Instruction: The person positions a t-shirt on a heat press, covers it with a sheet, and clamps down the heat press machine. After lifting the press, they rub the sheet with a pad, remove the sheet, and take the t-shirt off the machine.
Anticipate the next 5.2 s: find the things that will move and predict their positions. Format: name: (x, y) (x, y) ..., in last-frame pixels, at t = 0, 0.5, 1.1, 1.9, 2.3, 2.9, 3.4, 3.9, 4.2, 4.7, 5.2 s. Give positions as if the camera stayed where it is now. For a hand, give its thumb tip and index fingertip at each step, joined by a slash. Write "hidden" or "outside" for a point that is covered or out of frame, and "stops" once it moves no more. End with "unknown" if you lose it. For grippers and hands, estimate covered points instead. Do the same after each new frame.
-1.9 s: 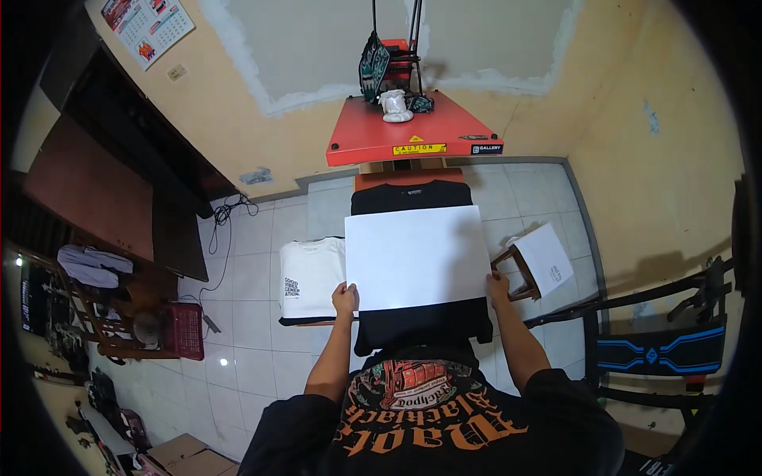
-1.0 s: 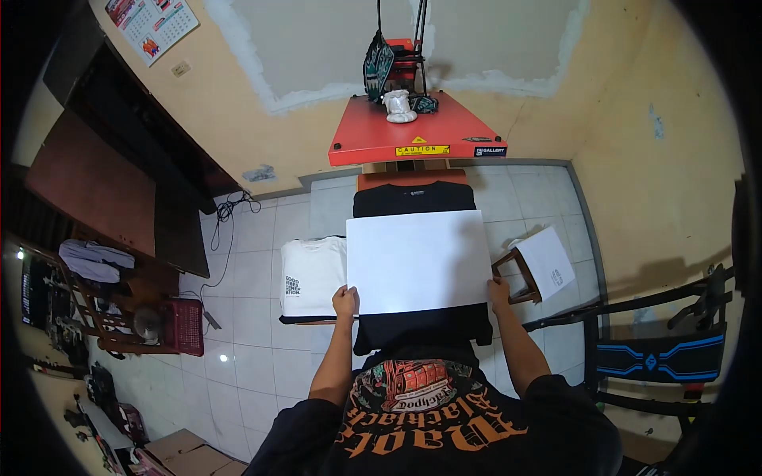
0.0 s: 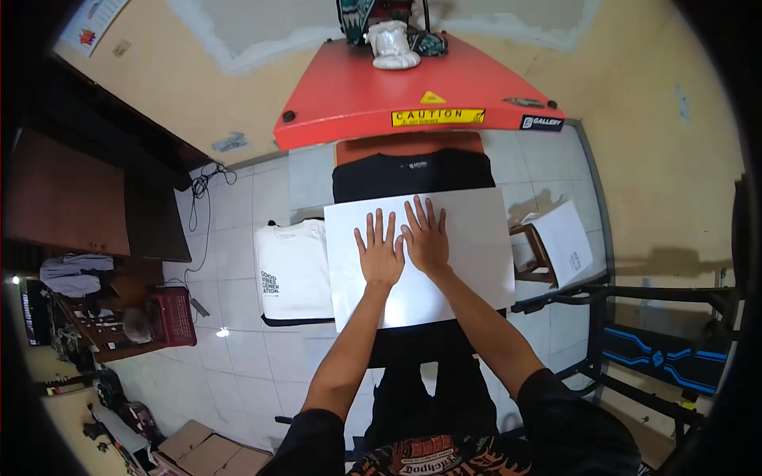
left hand: (401, 238)/(393, 214) (379, 230)/(367, 207) (379, 230)/(367, 207) (401, 273)/(394, 249) (380, 272)/(369, 248) (379, 271)/(368, 248) (353, 360)/(362, 371) (365, 350)/(360, 341) (346, 350)/(336, 347) (332, 192)/(336, 184) (347, 192)/(351, 194)
right hand: (406, 228)/(410, 205) (403, 228)/(410, 204) (472, 219)/(484, 196) (400, 258)/(403, 232) (400, 259)/(404, 233) (481, 250)/(494, 227) (497, 335)/(501, 334) (497, 324)/(500, 326) (508, 311)/(527, 304) (357, 181)/(359, 158) (357, 181)/(358, 158)

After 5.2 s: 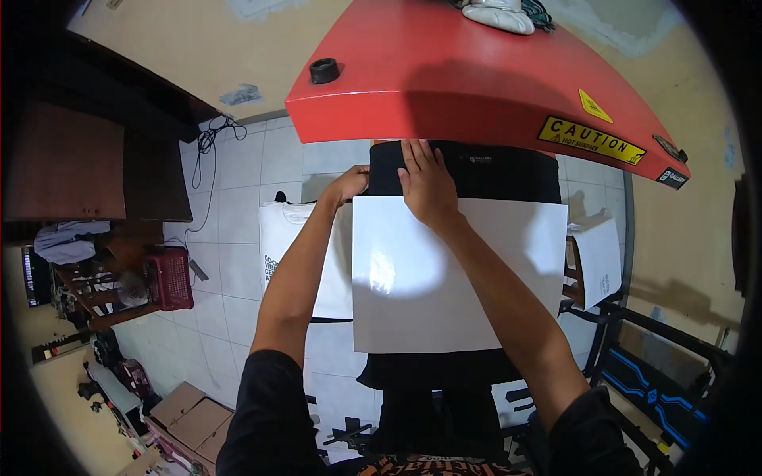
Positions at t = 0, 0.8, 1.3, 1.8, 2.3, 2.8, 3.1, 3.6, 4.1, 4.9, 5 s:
black t-shirt: (441, 369) (441, 369) (441, 369) (441, 369) (455, 364) (456, 366) (456, 363) (465, 382) (456, 367) (449, 348) (449, 348)
left hand: (381, 177)/(386, 180) (532, 181)/(538, 144) unknown
right hand: (401, 169)/(407, 139) (578, 171)/(573, 158) (559, 170)/(549, 171) (567, 263)/(548, 263) (552, 315)/(534, 307) (539, 331)/(525, 324) (545, 334)/(537, 327) (492, 384)/(487, 377) (516, 369)/(526, 355) (525, 382)/(524, 371) (529, 374)/(513, 361)

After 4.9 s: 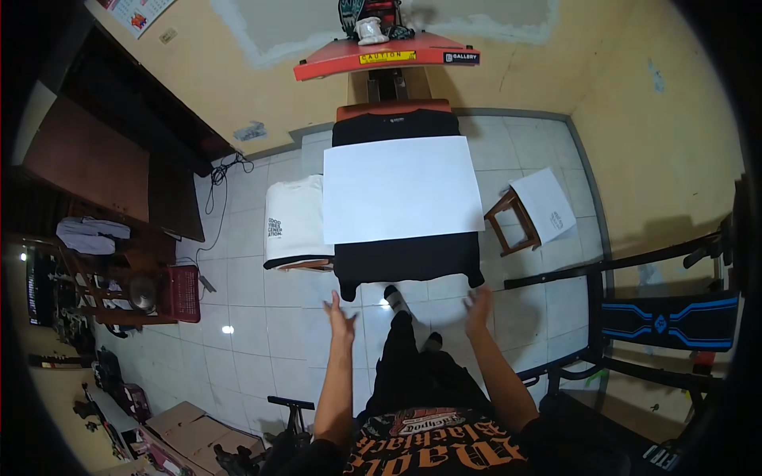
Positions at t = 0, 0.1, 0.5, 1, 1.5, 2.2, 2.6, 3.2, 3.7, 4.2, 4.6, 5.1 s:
white transfer sheet: (401, 188) (401, 188) (401, 188) (397, 155) (395, 135) (327, 101) stops
black t-shirt: (406, 257) (406, 256) (408, 258) (405, 220) (397, 179) (394, 144) stops
red heat press top with black lever handle: (386, 50) (386, 50) (386, 50) (386, 50) (386, 50) (384, 61) (375, 45) (389, 86) (393, 100) (394, 105) (392, 102) (393, 96)
left hand: (333, 292)/(330, 293) (333, 273)/(352, 268) (336, 258)/(349, 242) (334, 229)/(350, 218) (334, 190)/(349, 179) (336, 163)/(348, 155) (326, 169)/(339, 164) (406, 44)/(406, 48) (400, 79)/(398, 86) (407, 99)/(400, 106) (401, 85)/(397, 86) (390, 52)/(388, 56)
right hand: (484, 284)/(487, 284) (480, 264)/(469, 271) (478, 259)/(466, 255) (475, 220)/(462, 216) (531, 56)/(543, 57) outside outside (380, 113)/(379, 108) (374, 103)/(373, 103) (374, 54)/(379, 54) (371, 52)/(378, 50) (371, 95)/(370, 88)

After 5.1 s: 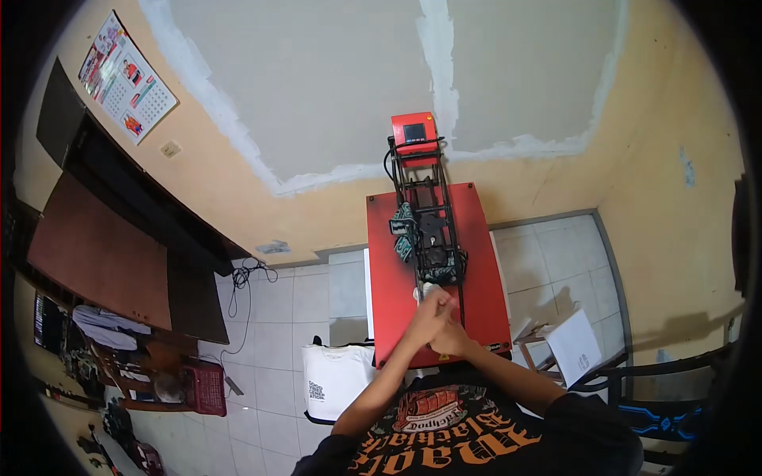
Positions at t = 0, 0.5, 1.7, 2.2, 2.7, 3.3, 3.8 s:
white transfer sheet: (368, 292) (368, 292) (368, 292) (368, 292) (439, 325) (442, 359) (444, 386)
black t-shirt: (441, 358) (441, 358) (441, 358) (441, 358) (444, 392) (444, 417) (448, 434)
red heat press top with black lever handle: (435, 269) (435, 270) (443, 268) (443, 282) stops
left hand: (452, 302)/(448, 296) (476, 333)/(457, 336) (383, 353)/(392, 354) (383, 362)/(391, 361) (384, 400)/(395, 399) (385, 432)/(395, 427) (388, 449)/(396, 445)
right hand: (425, 336)/(423, 319) (431, 352)/(432, 335) (428, 40)/(426, 32) (492, 130)/(519, 62) (500, 388)/(504, 382) (500, 420)/(496, 417) (527, 409)/(542, 403)

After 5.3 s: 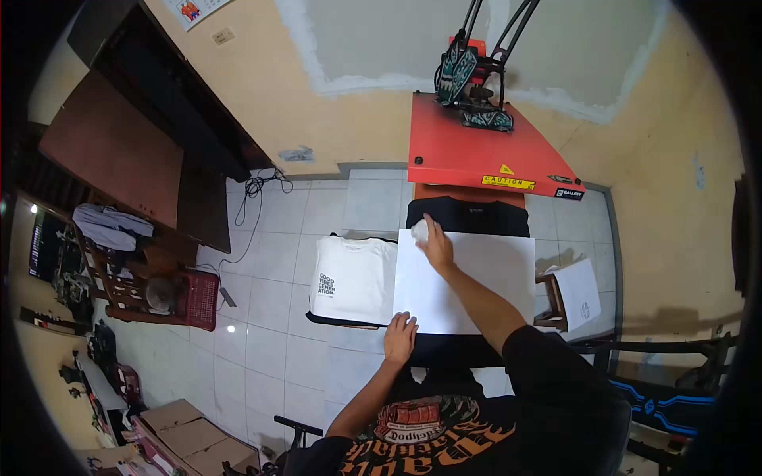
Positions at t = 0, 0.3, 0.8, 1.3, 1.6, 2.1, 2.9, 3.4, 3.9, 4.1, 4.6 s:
white cloth rubbing pad: (421, 231) (425, 307) (442, 242) (481, 245) (482, 302) (506, 241) (523, 252) (511, 266) (487, 336) (487, 276) (470, 333)
left hand: (415, 327)/(414, 319) (415, 326)/(413, 314) (419, 327)/(418, 312) (431, 329)/(417, 311) unknown
right hand: (419, 244)/(427, 216) (429, 320)/(427, 296) (443, 255)/(447, 232) (483, 255)/(489, 233) (489, 313)/(486, 292) (507, 255)/(512, 232) (524, 260)/(533, 241) (513, 274)/(520, 254) (496, 346)/(485, 333) (492, 286)/(489, 268) (481, 336)/(466, 326)

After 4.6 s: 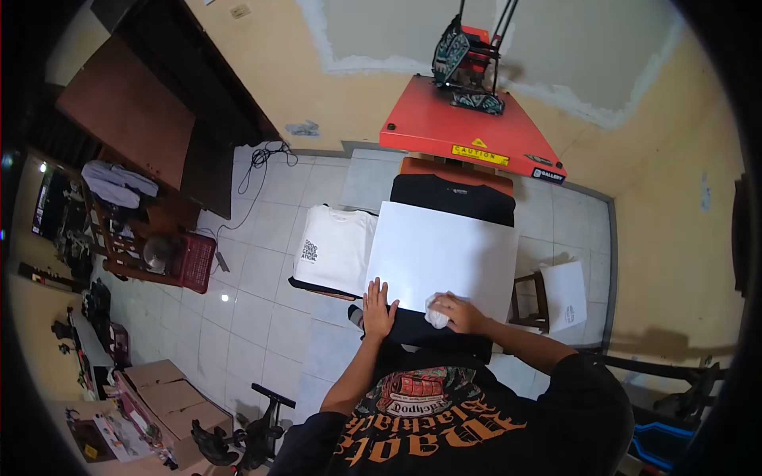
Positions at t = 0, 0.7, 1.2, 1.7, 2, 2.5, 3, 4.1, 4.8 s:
white cloth rubbing pad: (437, 312) (419, 312) (416, 259) (402, 200) (382, 301) (386, 227) (401, 197) (399, 289) (415, 271)
left hand: (397, 302)/(384, 283) (379, 296)/(381, 282) (381, 294)/(362, 273) (371, 296)/(365, 277) stops
right hand: (448, 317)/(432, 302) (428, 316)/(415, 305) (420, 266)/(415, 245) (404, 207)/(401, 188) (393, 305)/(378, 292) (393, 236)/(386, 217) (404, 211)/(403, 185) (411, 295)/(395, 282) (423, 278)/(414, 261)

